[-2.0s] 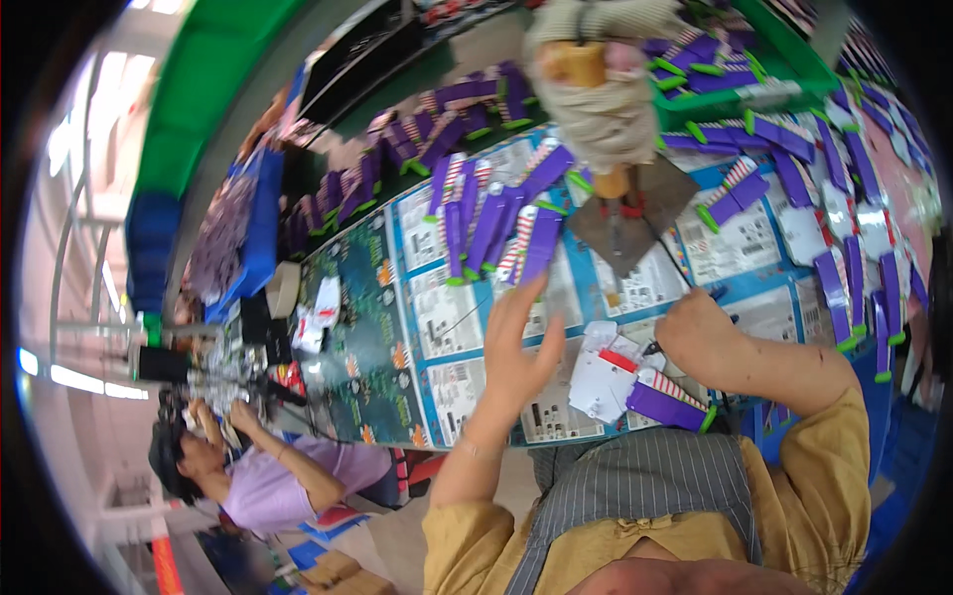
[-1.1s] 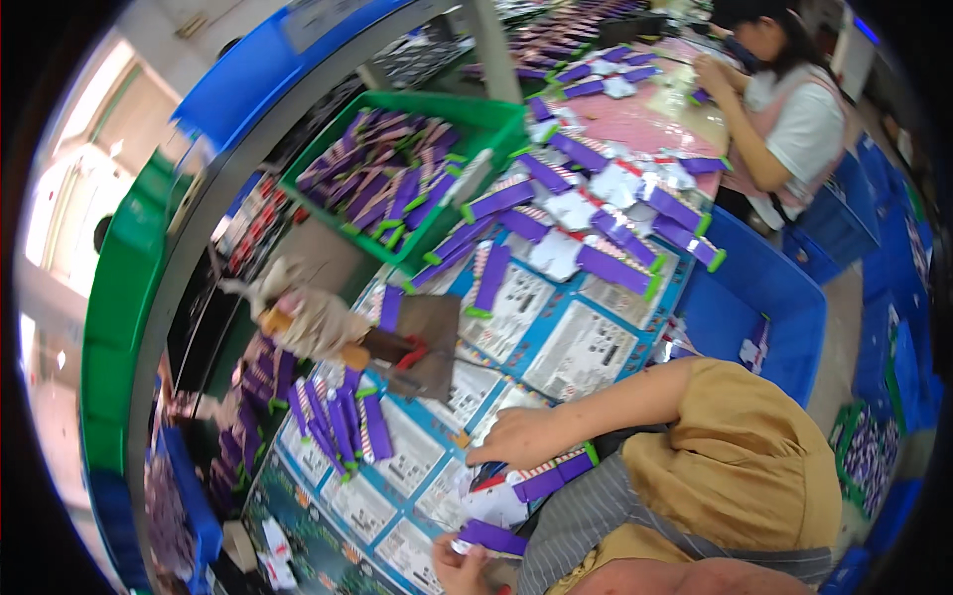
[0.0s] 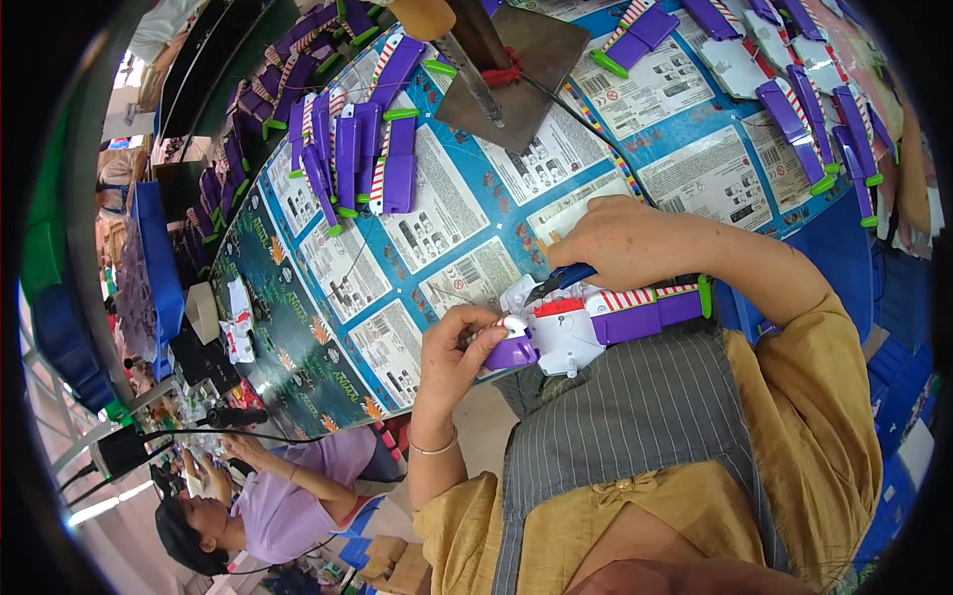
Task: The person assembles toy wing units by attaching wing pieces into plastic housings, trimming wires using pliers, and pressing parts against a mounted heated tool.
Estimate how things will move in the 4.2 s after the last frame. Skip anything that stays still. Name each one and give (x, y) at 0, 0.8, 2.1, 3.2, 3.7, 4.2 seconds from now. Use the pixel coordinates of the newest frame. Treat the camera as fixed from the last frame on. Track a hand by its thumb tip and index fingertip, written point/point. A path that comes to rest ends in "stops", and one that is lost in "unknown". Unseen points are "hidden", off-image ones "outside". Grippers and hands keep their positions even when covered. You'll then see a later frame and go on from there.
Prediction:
blue-handled pliers: (563, 278) (576, 253) (589, 175) (581, 270) (578, 272) (589, 252)
white housing with attached wing: (566, 332) (566, 332) hidden (587, 348) (586, 347) (574, 333)
purple striped wing: (508, 348) (494, 326) hidden (494, 325) (494, 324) (480, 308)
left hand: (500, 330)/(490, 320) (465, 337)/(456, 335) unknown
right hand: (593, 282)/(577, 271) (586, 266)/(574, 251) (604, 261)/(592, 237) (610, 260)/(601, 245) (605, 275)/(602, 257) (614, 243)/(610, 228)

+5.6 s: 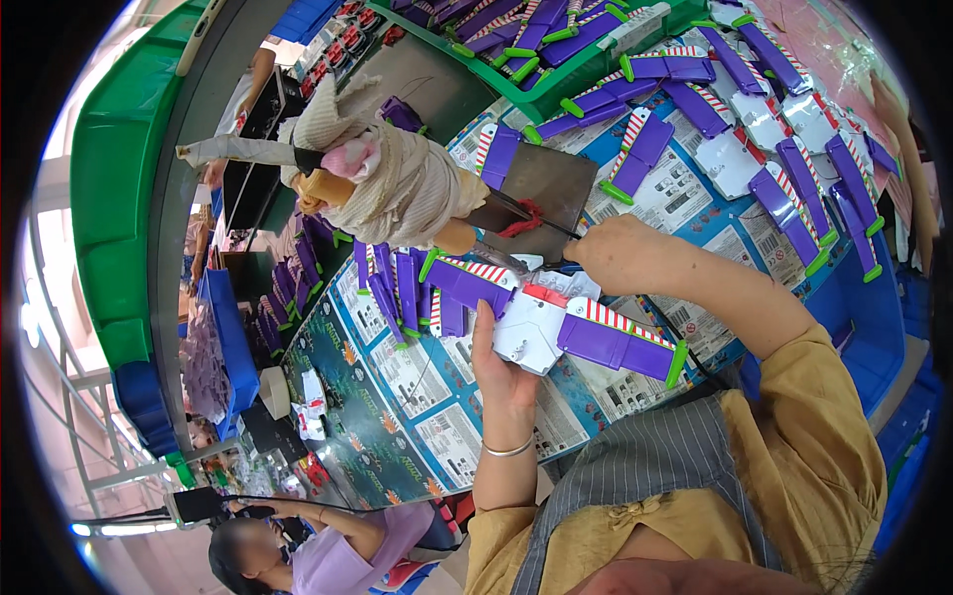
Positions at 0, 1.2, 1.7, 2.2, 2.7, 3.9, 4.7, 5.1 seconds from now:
blue-handled pliers: (567, 262) (616, 326) (614, 339) (623, 372) (741, 274) hidden (684, 273) (670, 206)
white housing with attached wing: (533, 326) (596, 403) (606, 411) (615, 431) (682, 353) (767, 102) (779, 96) (779, 96)
purple striped wing: (469, 283) (505, 400) (519, 424) (528, 450) (626, 298) (709, 53) (742, 46) (742, 46)
white housing with red bar: hidden (338, 452) (338, 452) (338, 452) (338, 452) (338, 452) (490, 396) (552, 379)
white housing with red bar: hidden (312, 397) (312, 397) (312, 397) (312, 397) (312, 397) (400, 378) (408, 373)
white housing with red bar: hidden (305, 434) (305, 434) (305, 434) (305, 434) (312, 413) (400, 445) (410, 445)
purple striped wing: (637, 155) (637, 155) (637, 155) (637, 155) (637, 155) (637, 155) (637, 155) (659, 183)
left hand: (480, 304)/(502, 280) (557, 384)/(577, 354) (610, 412)/(597, 373) (597, 411)/(586, 386) (644, 406)/(628, 334) (326, 397)/(314, 402) (467, 407)/(452, 381) (594, 393)/(580, 372)
right hand: (607, 273)/(580, 257) (642, 314)/(636, 309) (662, 331)/(648, 321) (659, 363)/(650, 356) (716, 290)/(703, 276) (792, 115)/(788, 90) (688, 271)/(663, 242) (678, 221)/(672, 192)

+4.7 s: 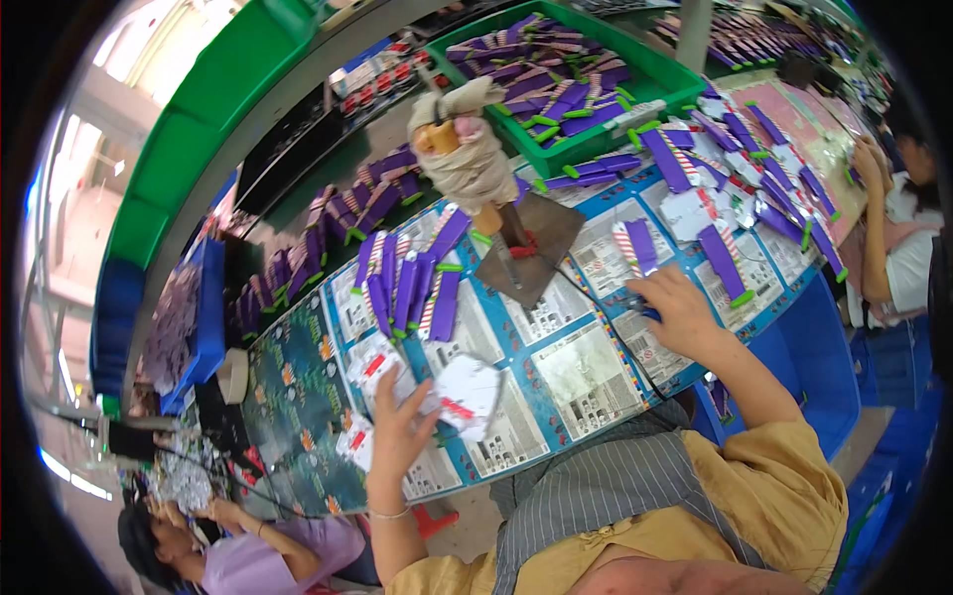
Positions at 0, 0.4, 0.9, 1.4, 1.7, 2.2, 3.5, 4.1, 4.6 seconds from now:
blue-handled pliers: (648, 309) (641, 260) (655, 305) (639, 357) (597, 395) (605, 378) (567, 346) (551, 296) (548, 297)
white housing with red bar: (465, 396) (527, 381) (526, 376) (547, 375) (533, 384) (540, 405) (513, 377) (489, 315) (487, 308)
purple striped wing: (637, 247) (635, 239) (635, 327) (598, 379) (594, 334) (592, 399) (577, 386) (559, 341) (557, 331)
left hand: (436, 412)/(429, 382) (559, 410)/(550, 385) (581, 388)/(581, 353) (542, 413)/(518, 387) (535, 389)/(476, 361) (545, 405)/(515, 362) (544, 390)/(523, 373) (511, 330)/(498, 316) (509, 325)/(492, 311)
right hand: (651, 310)/(633, 281) (646, 273)/(644, 247) (643, 312)/(638, 300) (623, 372)/(606, 362) (609, 373)/(591, 370) (603, 394)/(570, 375) (597, 337)/(593, 329) (579, 297)/(574, 289) (568, 304)/(568, 290)

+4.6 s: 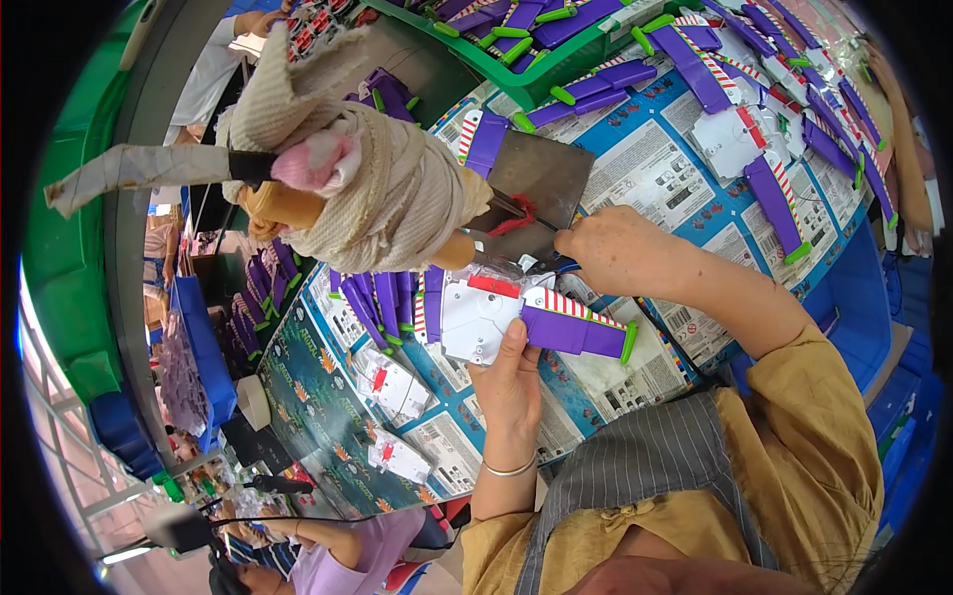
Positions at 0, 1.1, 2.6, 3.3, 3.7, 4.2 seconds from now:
blue-handled pliers: (557, 263) (558, 260) (593, 446) (591, 356) (592, 366) (614, 334)
white housing with red bar: (482, 311) (485, 319) (570, 412) stops
purple striped wing: (576, 326) (585, 321) (643, 394) stops
purple striped wing: (430, 303) (430, 303) (588, 474) (537, 417) (540, 432) (494, 391)
left hand: (515, 323)/(492, 300) (523, 321)/(499, 302) (565, 464)/(554, 413) (531, 402)/(521, 395) (544, 421)/(530, 413) (500, 447)/(500, 427)
right hand: (583, 270)/(581, 250) (580, 266)/(581, 250) (593, 472)/(585, 443) (606, 364)/(574, 349) (614, 372)/(587, 361) (616, 355)/(593, 336)

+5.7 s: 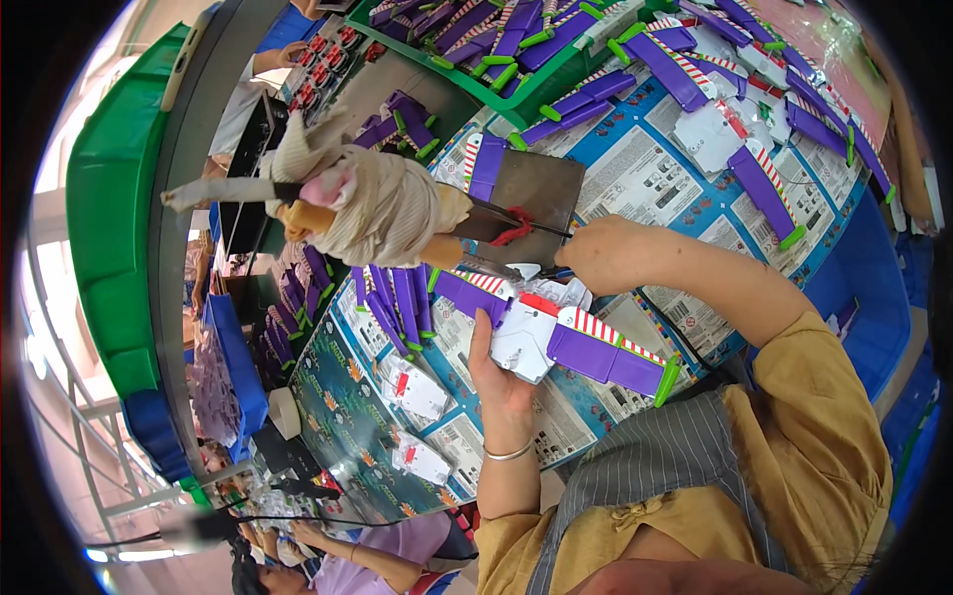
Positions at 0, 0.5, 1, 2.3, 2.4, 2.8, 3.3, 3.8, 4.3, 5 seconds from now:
blue-handled pliers: (557, 271) (553, 271) (554, 270) (616, 320) (616, 319) (610, 374) (614, 374) (681, 338) (803, 83) (613, 72)
white housing with red bar: (527, 332) (525, 330) hidden (610, 401) (608, 405) (616, 426) (616, 421) (643, 400) (749, 91) (742, 103)
white housing with red bar: (414, 390) (414, 390) (414, 390) (414, 390) (414, 390) (414, 390) (414, 390) (414, 390) (424, 386) (502, 407)
purple striped wing: (612, 357) (609, 354) hidden (687, 384) (685, 381) (692, 411) (687, 403) (714, 393) (803, 155) (799, 160)
purple striped wing: (471, 292) (465, 292) hidden (540, 398) (539, 399) (536, 424) (531, 425) (543, 398) (699, 35) (689, 45)
right hand: (592, 274)/(578, 265) (589, 280)/(576, 267) (590, 281)/(575, 265) (629, 339)/(622, 326) (635, 337)/(630, 326) (645, 360)/(638, 351) (645, 360)/(640, 351) (672, 349)/(653, 332) (783, 84)/(777, 78) (612, 71)/(587, 51)

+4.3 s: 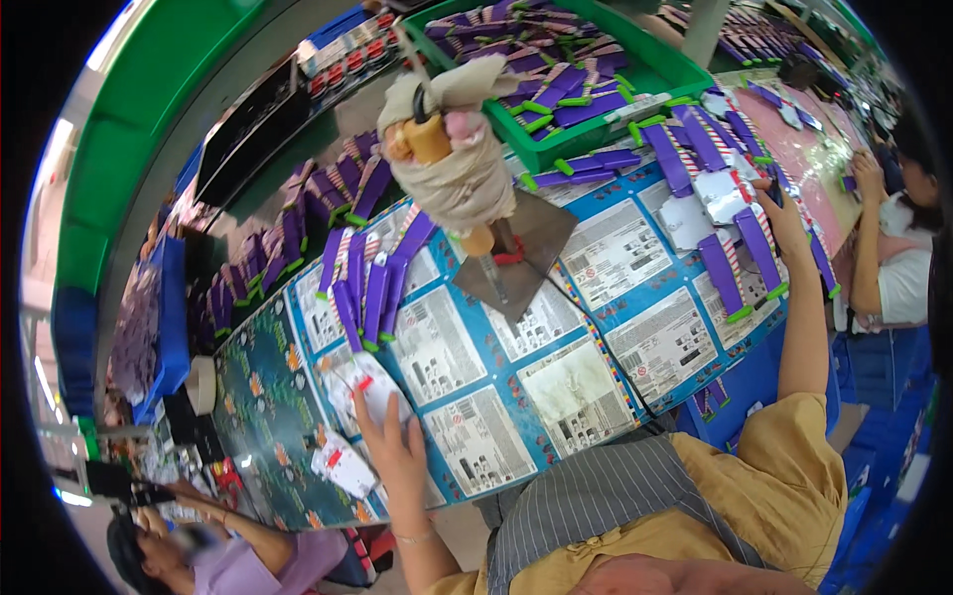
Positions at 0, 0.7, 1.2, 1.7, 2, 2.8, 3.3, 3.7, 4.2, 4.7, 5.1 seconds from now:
blue-handled pliers: (776, 193) (623, 150) (666, 359) (591, 364) (615, 380) (571, 425) (588, 404) (577, 397) (558, 364) (540, 355) (530, 318)
white housing with red bar: (368, 390) (465, 416) (465, 416) (465, 416) (465, 416) (492, 398) (497, 419) (501, 436) (488, 408) (487, 392) (474, 346)
purple striped wing: (599, 161) (593, 168) (610, 348) (576, 383) (589, 419) (566, 368) (570, 428) (567, 425) (566, 409) (564, 401) (550, 377)
left hand: (413, 422)/(395, 397) outside outside outside (546, 449)/(532, 405) (496, 406)/(453, 372) unknown
right hand: (758, 192)/(754, 186) (622, 148)/(609, 126) (656, 336)/(643, 322) (607, 366)/(592, 348) (598, 401)/(592, 381) (573, 404)/(561, 400) (578, 416)/(547, 396) (569, 410)/(541, 389) (577, 366)/(571, 351) (570, 347)/(566, 338) (554, 315)/(549, 308)

